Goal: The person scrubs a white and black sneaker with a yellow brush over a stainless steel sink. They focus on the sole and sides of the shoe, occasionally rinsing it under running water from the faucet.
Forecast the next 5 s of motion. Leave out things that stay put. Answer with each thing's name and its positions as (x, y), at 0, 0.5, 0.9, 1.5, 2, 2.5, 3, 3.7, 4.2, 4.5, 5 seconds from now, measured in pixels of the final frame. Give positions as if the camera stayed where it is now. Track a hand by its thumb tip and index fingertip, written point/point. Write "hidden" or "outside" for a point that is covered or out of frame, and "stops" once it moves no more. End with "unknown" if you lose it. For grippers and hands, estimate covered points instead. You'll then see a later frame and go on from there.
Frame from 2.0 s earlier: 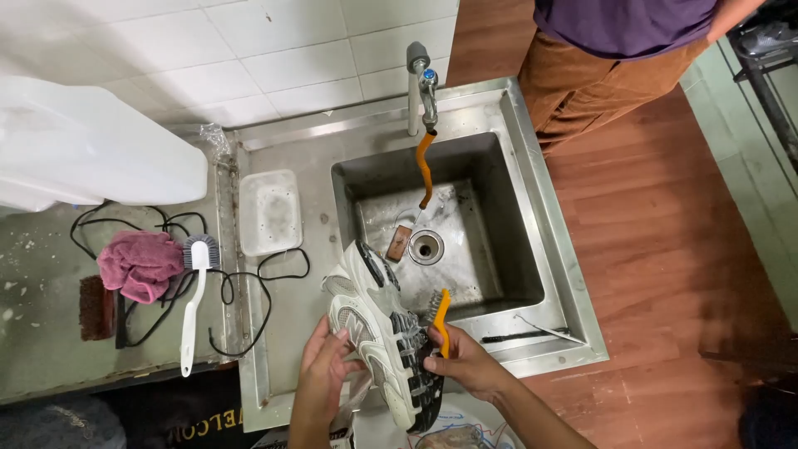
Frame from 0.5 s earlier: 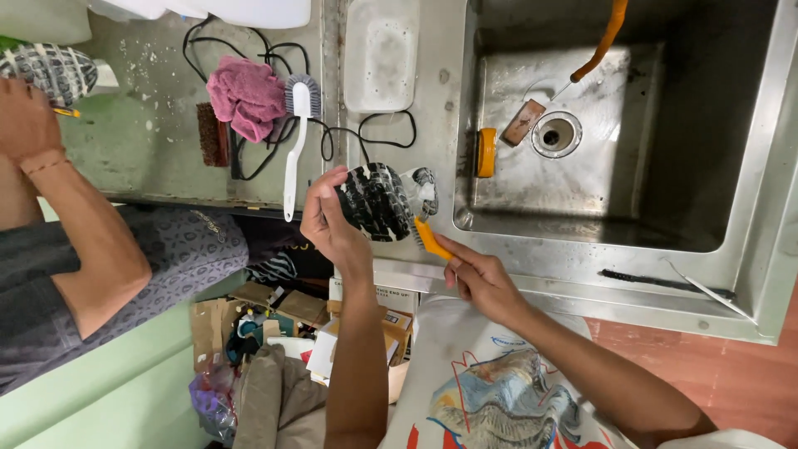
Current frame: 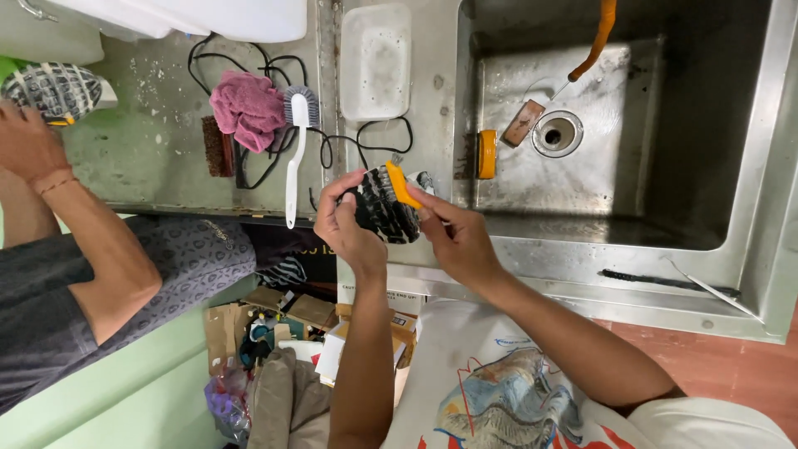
white and black sneaker: (384, 207) (376, 200) (371, 199) (368, 193) (364, 196) (365, 204) (374, 208) (388, 207) (376, 203) (376, 192) (379, 194)
yellow brush with black grip: (416, 203) (403, 219) (390, 212) (395, 230) (399, 250) (389, 224) (397, 186) (405, 181) (409, 205) (425, 244) (394, 196)
left hand: (350, 199)/(363, 184) (332, 192)/(344, 173) (321, 190)/(333, 174) (313, 183)/(327, 170) (308, 189)/(318, 176) (320, 197)/(330, 178) (342, 196)/(351, 180) (351, 192)/(360, 174) (334, 188)/(345, 172) (340, 179)/(350, 161) (350, 180)/(359, 163)
right hand: (424, 214)/(413, 188) (419, 236)/(399, 211) (406, 232)/(388, 203) (415, 254)/(393, 223) (409, 263)/(394, 237) (408, 249)/(385, 216) (409, 195)/(391, 166) (419, 196)/(401, 161) (422, 218)/(404, 187) (446, 259)/(415, 225) (411, 213)/(389, 174)

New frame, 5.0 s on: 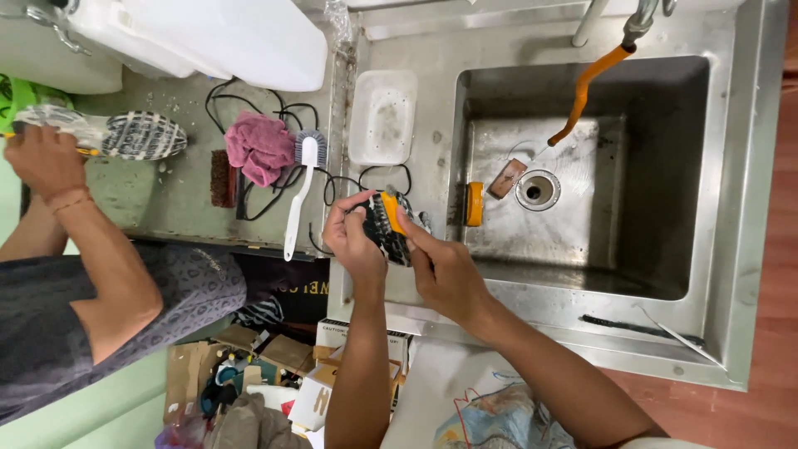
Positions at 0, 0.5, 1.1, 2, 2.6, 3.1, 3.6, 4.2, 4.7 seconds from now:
white and black sneaker: (388, 229) (394, 225) (399, 227) (390, 256) (383, 251) (394, 243) (387, 243) (380, 233) (383, 225)
yellow brush with black grip: (403, 232) (411, 230) (416, 216) (456, 260) (437, 234) (441, 224) (439, 211) (428, 213) (435, 216)
left hand: (362, 215)/(373, 200) (370, 208)/(382, 192) (376, 207)/(389, 188) (345, 256)/(368, 250) (350, 249)/(375, 245) (329, 248)/(372, 239) (350, 229)/(351, 234) (370, 218)/(355, 218) (375, 205)/(366, 209)
right hand: (417, 248)/(400, 211) (427, 257)/(412, 216) (425, 234)/(416, 195) (458, 254)/(453, 255) (417, 231)/(422, 238) (416, 224)/(427, 229) (411, 217)/(422, 215) (396, 240)/(414, 229) (400, 238)/(420, 227)

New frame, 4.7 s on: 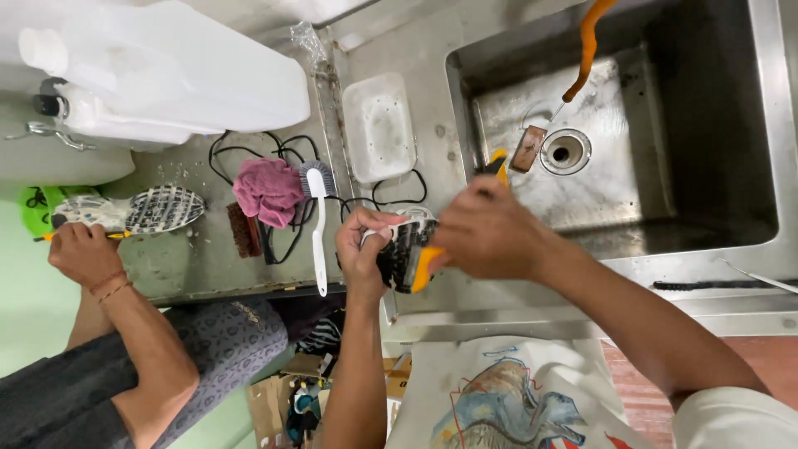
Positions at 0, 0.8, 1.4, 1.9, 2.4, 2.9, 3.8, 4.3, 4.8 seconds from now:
white and black sneaker: (403, 249) (400, 232) (401, 231) (407, 232) (421, 230) (419, 236) (419, 255) (410, 259) (404, 252)
yellow brush with black grip: (454, 227) (434, 231) (438, 207) (449, 211) (455, 227) (458, 216) (463, 220) (518, 124) (509, 254)
left hand: (389, 231)/(381, 237) (379, 206)/(382, 213) (380, 199)/(383, 208) (386, 200)/(389, 212) (407, 195)/(402, 210) (404, 199)/(402, 213) (398, 224)/(401, 236) (377, 226)/(385, 235) (358, 228)/(370, 227)
right hand: (423, 261)/(441, 242) (403, 269)/(422, 256) (416, 244)/(432, 231) (431, 244)/(442, 234) (427, 264)/(445, 251) (432, 250)/(447, 239) (436, 255)/(451, 240) (488, 135)/(497, 129) (509, 259)/(493, 245)

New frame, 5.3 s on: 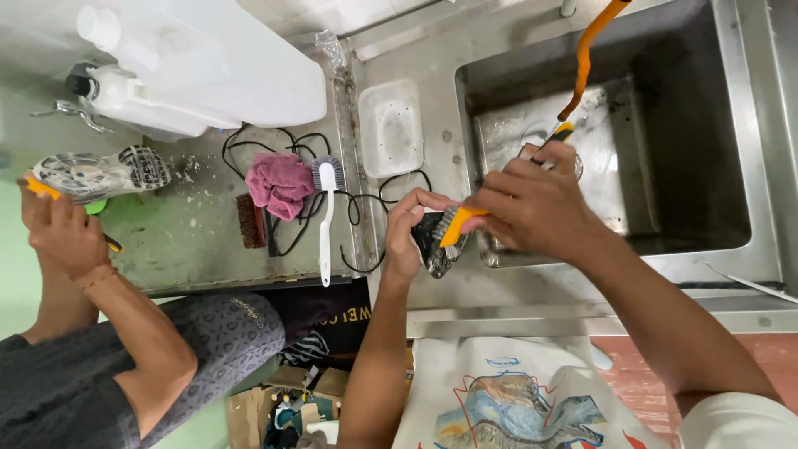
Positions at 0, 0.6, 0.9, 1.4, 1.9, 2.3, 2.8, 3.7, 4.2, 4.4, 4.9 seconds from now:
white and black sneaker: (436, 242) (450, 210) (452, 219) (449, 216) (450, 209) (453, 209) (451, 204) (427, 227) (419, 233) (416, 232) (429, 232)
yellow brush with black grip: (499, 191) (475, 191) (490, 174) (495, 160) (486, 174) (490, 191) (493, 195) (559, 148) (540, 136) (502, 210) (464, 241)
left hand: (422, 208)/(445, 212) (433, 171)/(469, 187) (434, 170)/(467, 190) (429, 166)/(469, 186) (436, 166)/(464, 182) (448, 163)/(473, 188) (438, 167)/(474, 181) (406, 228)/(400, 217) (375, 228)/(391, 221) (350, 228)/(392, 204) (378, 208)/(429, 198)
right hand: (459, 215)/(482, 206) (450, 222)/(472, 215) (460, 208)/(482, 202) (461, 195)/(483, 190) (445, 210)/(479, 206) (473, 219)/(502, 218) (454, 224)/(483, 215) (560, 157)/(557, 145) (547, 144)/(539, 132) (515, 223)/(491, 197) (474, 254)/(452, 233)

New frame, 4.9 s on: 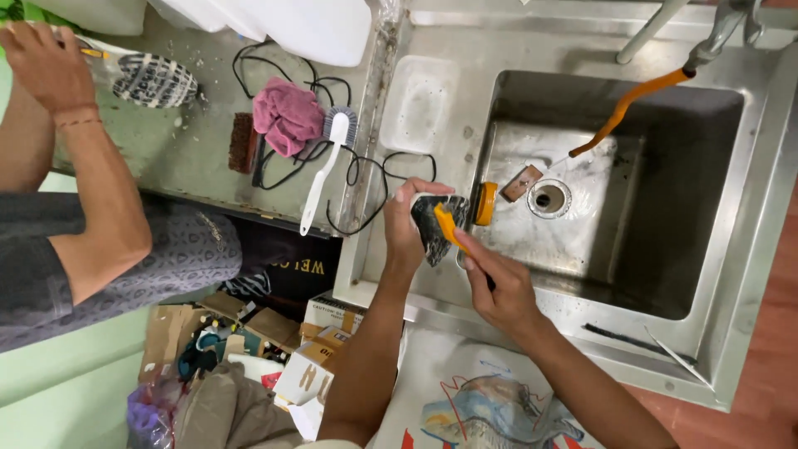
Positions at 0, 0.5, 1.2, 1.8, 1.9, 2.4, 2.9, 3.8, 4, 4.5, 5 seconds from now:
white and black sneaker: (434, 226) (456, 235) (446, 239) (455, 241) (459, 237) (448, 221) (440, 218) (453, 206) (450, 190) (448, 186) (433, 252)
yellow brush with black grip: (464, 246) (485, 242) (479, 242) (503, 259) (506, 248) (492, 274) (505, 279) (532, 205) (549, 195) (495, 262) (499, 304)
left hand: (395, 186)/(444, 193) (410, 196)/(473, 205) (403, 205)/(458, 209) (425, 217)/(464, 216) (426, 214)/(463, 211) (432, 185)/(462, 192) (456, 190)/(468, 191) (489, 165)/(493, 179) (462, 144)/(464, 151) (459, 186)/(448, 148) (463, 283)/(452, 248)
right hand: (468, 260)/(456, 235) (506, 264)/(487, 238) (497, 264)/(479, 245) (509, 276)/(494, 242) (510, 262)/(498, 227) (495, 294)/(487, 259) (494, 284)/(502, 266) (545, 176)/(517, 185) (541, 198)/(542, 181) (489, 261)/(489, 255) (491, 309)/(492, 296)

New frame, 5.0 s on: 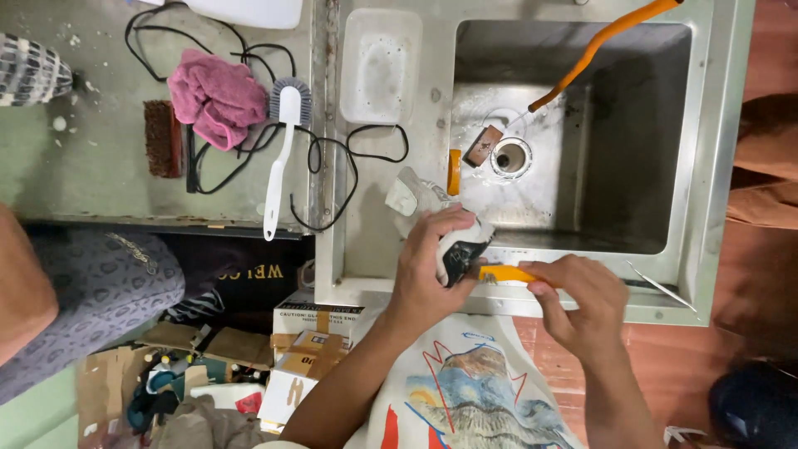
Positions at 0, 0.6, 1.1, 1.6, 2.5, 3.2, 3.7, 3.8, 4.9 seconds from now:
white and black sneaker: (446, 232) (456, 234) (457, 226) (456, 239) (440, 252) (392, 233) (403, 213) (410, 215) (413, 175)
yellow brush with black grip: (530, 276) (588, 250) (579, 225) (540, 254) (475, 283) (461, 211) (474, 178) (496, 148) (453, 197)
left hand: (486, 261)/(471, 224) (500, 287)/(512, 248) (504, 273)/(512, 238) (487, 270)/(481, 242) (463, 290)/(419, 269) (398, 262)/(376, 223) (400, 241)/(400, 194) (402, 244)/(401, 197) (419, 147)/(398, 134)
right hand: (524, 283)/(518, 268) (532, 261)/(548, 264) (519, 238)/(547, 238) (514, 250)/(522, 249) (445, 293)/(455, 287) (423, 231)/(439, 227) (436, 214)/(449, 205) (451, 186)/(465, 178) (413, 230)/(424, 222)

